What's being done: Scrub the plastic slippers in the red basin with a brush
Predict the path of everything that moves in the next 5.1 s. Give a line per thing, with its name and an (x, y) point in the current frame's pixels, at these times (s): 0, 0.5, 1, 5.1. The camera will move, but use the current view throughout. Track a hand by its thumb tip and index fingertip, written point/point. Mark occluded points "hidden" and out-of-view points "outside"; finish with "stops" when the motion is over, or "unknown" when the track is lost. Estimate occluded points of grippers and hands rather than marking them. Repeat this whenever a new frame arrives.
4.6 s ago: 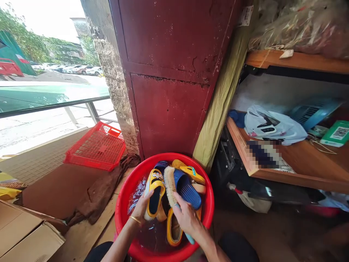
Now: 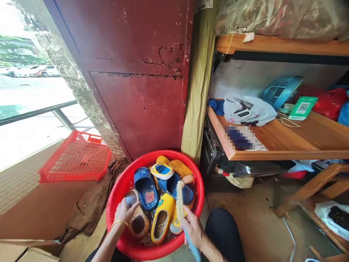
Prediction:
small yellow dinosaur slipper: (162, 218) (162, 218) (162, 218) (157, 206)
beige strap sandal: hidden (140, 216) (137, 216) (182, 178)

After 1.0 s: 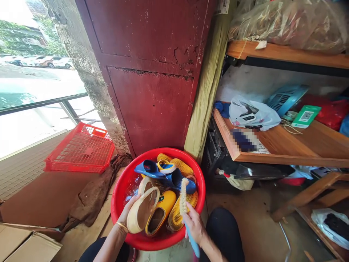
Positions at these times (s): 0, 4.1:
small yellow dinosaur slipper: (161, 213) (160, 201)
beige strap sandal: (143, 207) (186, 175)
left hand: (140, 195)/(151, 198) (157, 210)/(156, 194)

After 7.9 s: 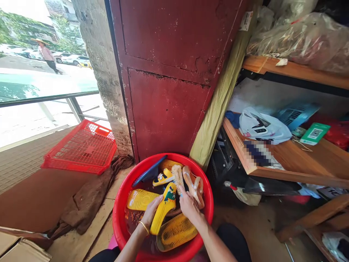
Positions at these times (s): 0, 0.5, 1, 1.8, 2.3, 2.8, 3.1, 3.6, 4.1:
scrub brush with light blue handle: (179, 183) (163, 224) (170, 213) (171, 219) (182, 218) (170, 205) (169, 218) (176, 196) (175, 210)
small yellow dinosaur slipper: (164, 207) (162, 201) (161, 194) (160, 196) (158, 200) (155, 210) (153, 206) (160, 200) (159, 190)
right hand: (183, 197)/(180, 184) (170, 261)/(163, 234) (165, 215)/(163, 200) (170, 224)/(163, 214) (192, 237)/(180, 227) (172, 218)/(166, 208) (171, 230)/(164, 219) (178, 215)/(175, 199) (177, 230)/(175, 211)

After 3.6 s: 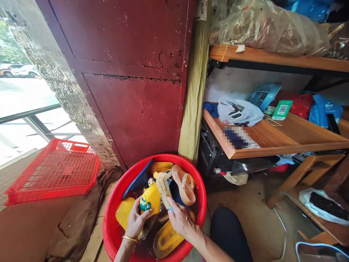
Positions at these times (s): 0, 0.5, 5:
scrub brush with light blue handle: (166, 195) (168, 209) (187, 214)
small yellow dinosaur slipper: (149, 204) (146, 194) hidden
left hand: (152, 207)/(145, 197) (148, 202)/(140, 194) (159, 193)/(156, 190)
right hand: (171, 213)/(166, 198) (172, 227)/(168, 210) (187, 224)/(185, 212)

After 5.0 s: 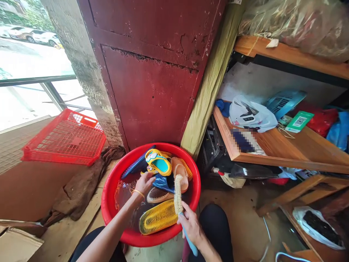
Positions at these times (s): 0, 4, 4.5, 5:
scrub brush with light blue handle: (179, 204) (151, 209) (186, 191) (174, 188)
yellow cartoon clog with white trim: hidden (140, 190) (170, 164) (177, 163)
yellow clog with teal insole: (159, 162) (153, 173) stops
blue plastic slipper: (164, 183) (164, 183) (164, 183) (161, 203)
left hand: (157, 179)/(154, 176) (130, 182)/(140, 185) (160, 163)/(160, 163) (146, 222)/(147, 197)
right hand: (178, 213)/(178, 202) (168, 227)/(156, 215) (185, 199)/(185, 190) (175, 196)/(173, 187)

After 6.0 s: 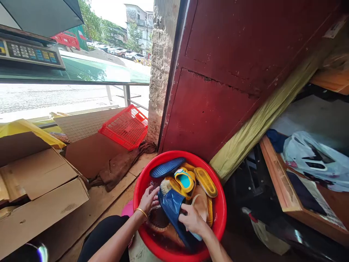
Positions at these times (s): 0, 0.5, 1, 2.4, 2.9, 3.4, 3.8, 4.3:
scrub brush with light blue handle: (171, 194) (173, 194) (180, 200) (181, 200) (170, 213) (178, 225) (214, 216) (201, 220)
beige sandal with dark tread: (166, 229) (166, 229) (166, 229) (166, 229) (166, 229) (166, 229) (166, 229) (176, 227)
blue plastic slipper: (177, 215) (169, 181) hidden (164, 190) (162, 191) (168, 189) (194, 184) (194, 188)
left hand: (163, 192)/(159, 188) (164, 178)/(176, 181) unknown
right hand: (177, 216)/(173, 218) (176, 207)/(172, 197) (182, 216)/(178, 203) (182, 222)/(181, 207) (174, 239)/(171, 221) (183, 247)/(177, 245) (215, 230)/(211, 214) (205, 242)/(200, 223)

